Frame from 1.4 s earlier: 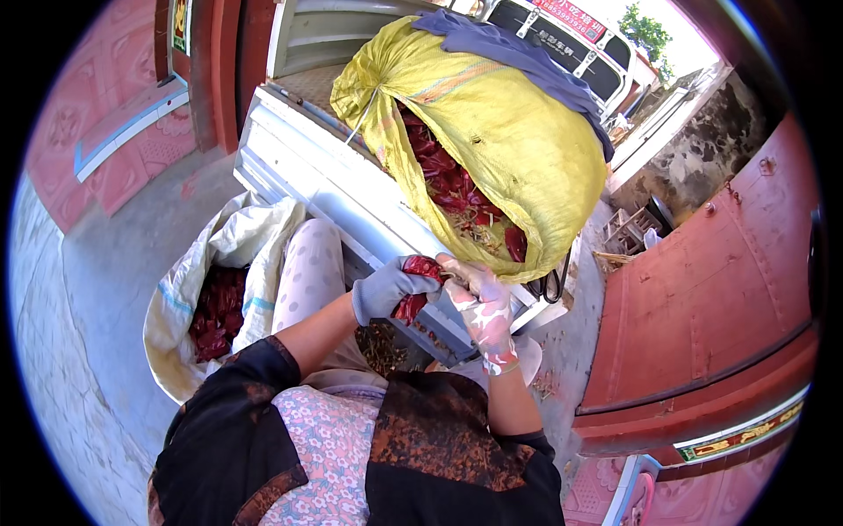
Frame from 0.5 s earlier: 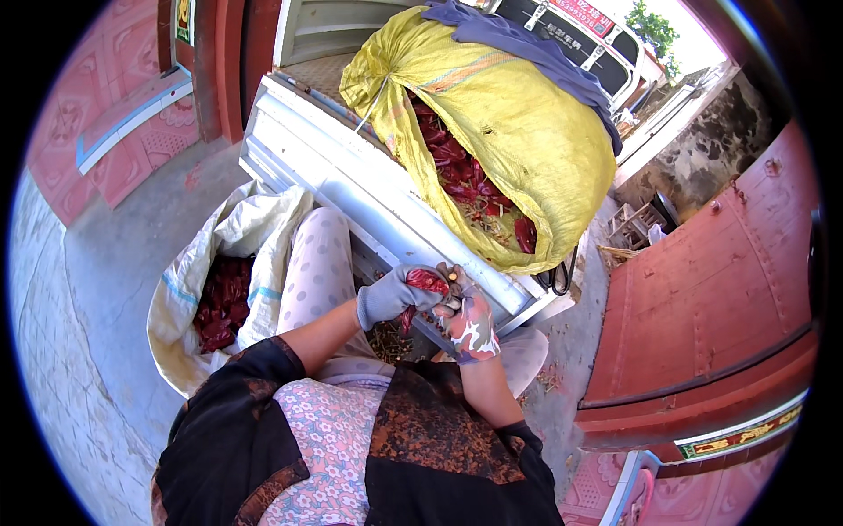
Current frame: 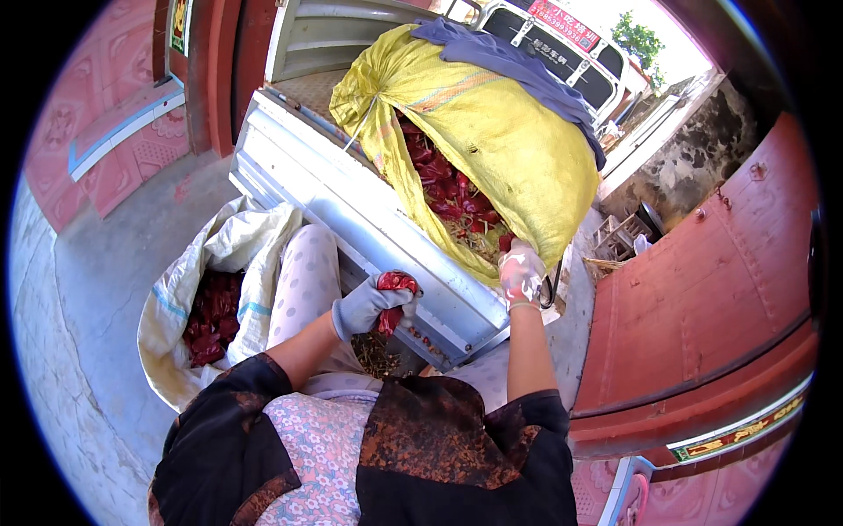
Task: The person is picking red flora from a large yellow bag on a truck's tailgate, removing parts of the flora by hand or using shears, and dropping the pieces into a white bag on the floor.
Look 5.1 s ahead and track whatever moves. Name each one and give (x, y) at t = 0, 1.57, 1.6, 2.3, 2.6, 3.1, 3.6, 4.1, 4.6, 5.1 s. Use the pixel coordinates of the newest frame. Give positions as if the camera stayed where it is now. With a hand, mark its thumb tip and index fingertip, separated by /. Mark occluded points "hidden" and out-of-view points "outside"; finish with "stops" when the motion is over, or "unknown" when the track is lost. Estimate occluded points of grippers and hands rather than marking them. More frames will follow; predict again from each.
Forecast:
bunch of dried red chilies: (395, 292) (402, 297) (401, 298) (404, 292) (395, 291) (395, 288) (399, 274) (402, 274) (401, 287) (401, 291)
left hand: (409, 295)/(414, 297) (411, 290)/(425, 284) (411, 292)/(425, 285) (422, 300)/(427, 297) (409, 294)/(417, 293) (405, 296)/(414, 286) (415, 264)/(426, 258) (416, 276)/(423, 268) (420, 296)/(418, 293) (417, 303)/(399, 307)
right hand: (510, 253)/(511, 250) (431, 286)/(425, 274) (432, 286)/(426, 276) (445, 280)/(431, 278) (465, 275)/(459, 273) (511, 239)/(509, 238) (457, 263)/(468, 264) (452, 269)/(454, 266) (426, 285)/(430, 277) (440, 283)/(428, 283)

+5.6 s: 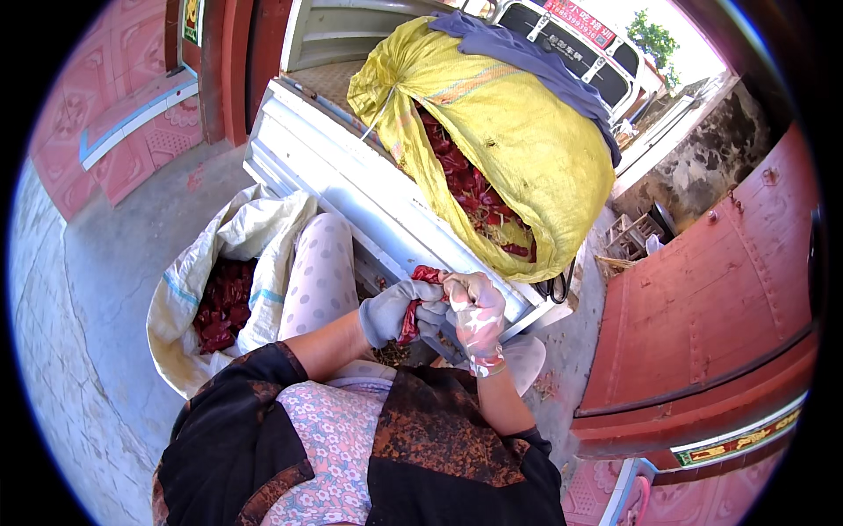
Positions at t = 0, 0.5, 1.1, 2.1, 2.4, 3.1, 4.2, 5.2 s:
bunch of dried red chilies: (421, 287) (411, 284) (391, 271) (420, 266) (387, 252) hidden hidden hidden
small bunch of dried red chilies: hidden hidden hidden hidden hidden hidden (460, 257) (449, 274)
left hand: (437, 292)/(438, 296) (424, 293)/(416, 298) (403, 264)/(406, 273) (432, 276)/(444, 269) (395, 263)/(409, 247) (223, 283)/(202, 265) (458, 279)/(463, 257) (447, 287)/(443, 275)
right hand: (450, 285)/(448, 282) (483, 268)/(466, 268) (520, 250)/(520, 242) (441, 288)/(446, 261) (465, 262)/(464, 243) (536, 231)/(540, 234) (474, 258)/(474, 251) (463, 267)/(457, 266)

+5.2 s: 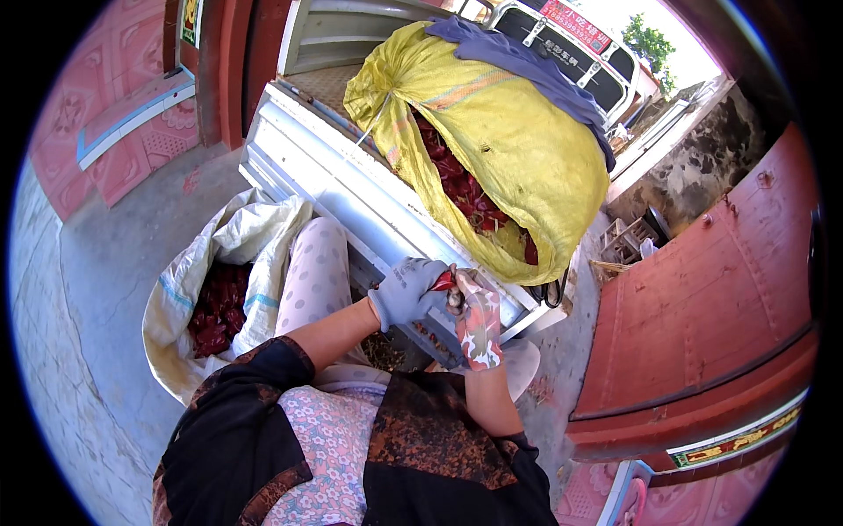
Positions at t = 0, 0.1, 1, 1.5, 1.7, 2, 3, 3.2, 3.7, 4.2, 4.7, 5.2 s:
black-handled shears: (553, 292) (553, 292) (553, 292) (553, 292) (560, 283) (559, 299) (462, 345) (462, 343) (454, 336) (437, 331) (465, 320) (457, 321)
small bunch of dried red chilies: (444, 280) (440, 281) (449, 293) (437, 279) (441, 281) (429, 271) (428, 276) (428, 274) (420, 270) (419, 267) (421, 270) (423, 281)
left hand: (442, 293)/(438, 281) (442, 296)/(436, 285) (456, 305)/(457, 303) (439, 291)/(444, 292) (443, 290)/(450, 289) (430, 282)/(440, 278) (424, 286)/(442, 276) (426, 286)/(441, 272) (420, 282)/(430, 286) (420, 274)/(421, 290) (416, 280)/(426, 288) (420, 285)/(422, 302)
right hand: (457, 273)/(452, 273) (455, 274)/(449, 274) (475, 274)/(463, 275) (552, 291)/(553, 289) (549, 287)/(554, 284) (558, 306)/(558, 310) (514, 341)/(437, 369) (515, 335)/(432, 375) (497, 335)/(441, 371) (474, 341)/(423, 373) (442, 346)/(458, 331) (444, 346)/(474, 330)

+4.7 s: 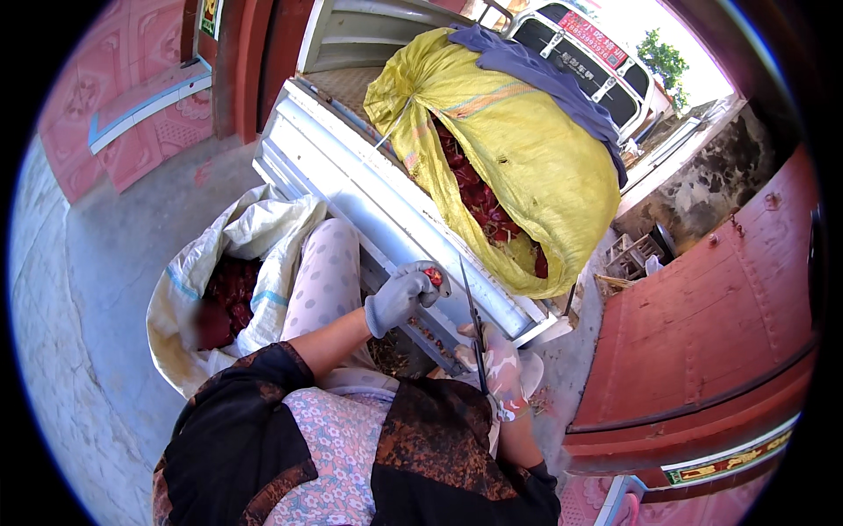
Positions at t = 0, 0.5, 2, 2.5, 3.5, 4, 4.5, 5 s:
black-handled shears: (477, 329) (468, 329) (567, 306) stops
small bunch of dried red chilies: (433, 276) (435, 287) (435, 295) (437, 295) (437, 282) (442, 289) (426, 273) (422, 270)
left hand: (428, 287)/(438, 295) (432, 291)/(433, 308) (435, 313)/(442, 316) (438, 312)/(442, 316) (455, 304)/(462, 292) (455, 306)/(460, 300) (439, 291)/(432, 291) (435, 286)/(432, 293)
right hand: (451, 352)/(467, 338) (452, 353)/(483, 339) (502, 244)/(503, 224) (514, 233)/(522, 222) (452, 285)/(456, 280) (483, 270)/(460, 275) (503, 246)/(506, 239) (478, 263)/(484, 251)

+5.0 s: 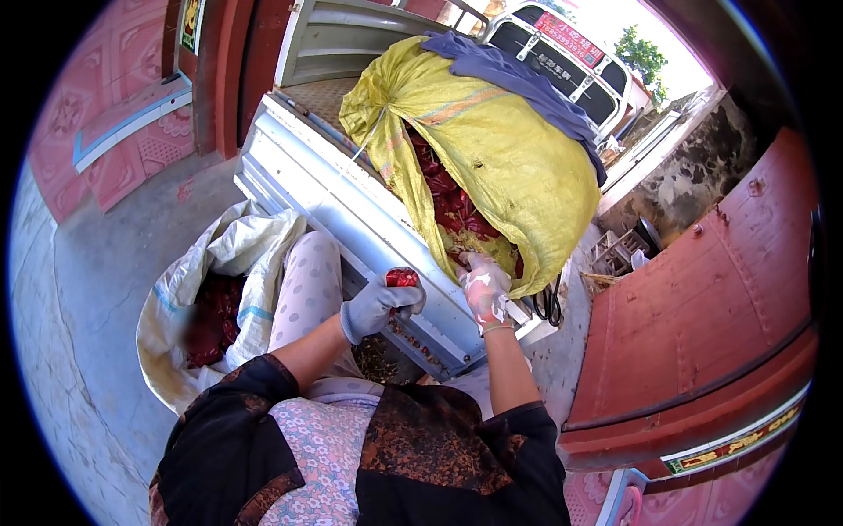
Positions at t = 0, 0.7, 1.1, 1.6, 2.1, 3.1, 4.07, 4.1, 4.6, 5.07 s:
small bunch of dried red chilies: (402, 279) (406, 281) (403, 280) (399, 272) (393, 267) (414, 279) (418, 288) (418, 287) (419, 289) (256, 257)
left hand: (416, 294)/(413, 301) (420, 286)/(428, 289) (419, 289)/(425, 288) (410, 289)/(420, 267) (411, 268)/(422, 265) (429, 295)/(435, 295) (421, 295)/(425, 309) (421, 296)/(425, 310) (428, 302)/(430, 314) (269, 261)/(265, 264)
right hand: (459, 269)/(464, 257) (455, 285)/(461, 285) (426, 294)/(429, 293) (456, 227)/(459, 221) (465, 269)/(461, 251) (437, 285)/(438, 278) (440, 292)/(444, 288) (441, 291)/(445, 289) (459, 287)/(453, 282) (469, 272)/(466, 269)

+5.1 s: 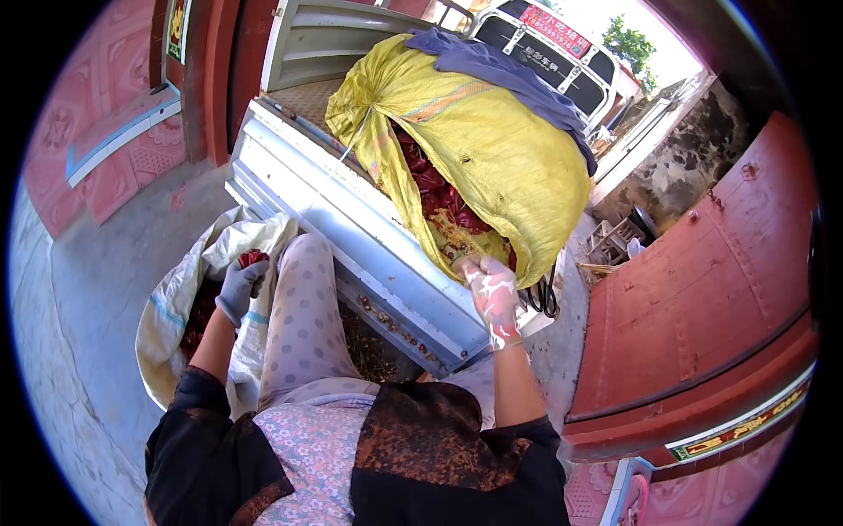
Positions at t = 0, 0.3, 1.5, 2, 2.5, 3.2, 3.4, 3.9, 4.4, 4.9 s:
dried red chili: hidden hidden (510, 225) (499, 221) (468, 235) (437, 278) (438, 288) (440, 289) (428, 288) (421, 294)
left hand: (264, 264)/(261, 268) (230, 301)/(212, 282) (248, 305)/(238, 292) (414, 270)/(413, 251) (446, 265)/(451, 258) (432, 273)/(439, 285) (434, 282)/(443, 294) (442, 302)/(438, 312) (433, 299)/(438, 308) (434, 309)/(426, 316)
right hand: (463, 268)/(460, 265) (521, 234)/(529, 229) (509, 231)/(510, 209) (506, 222)/(506, 201) (481, 228)/(477, 214) (462, 282)/(466, 246) (452, 284)/(452, 265) (451, 285)/(451, 288) (453, 289)/(449, 284) (481, 248)/(485, 236)

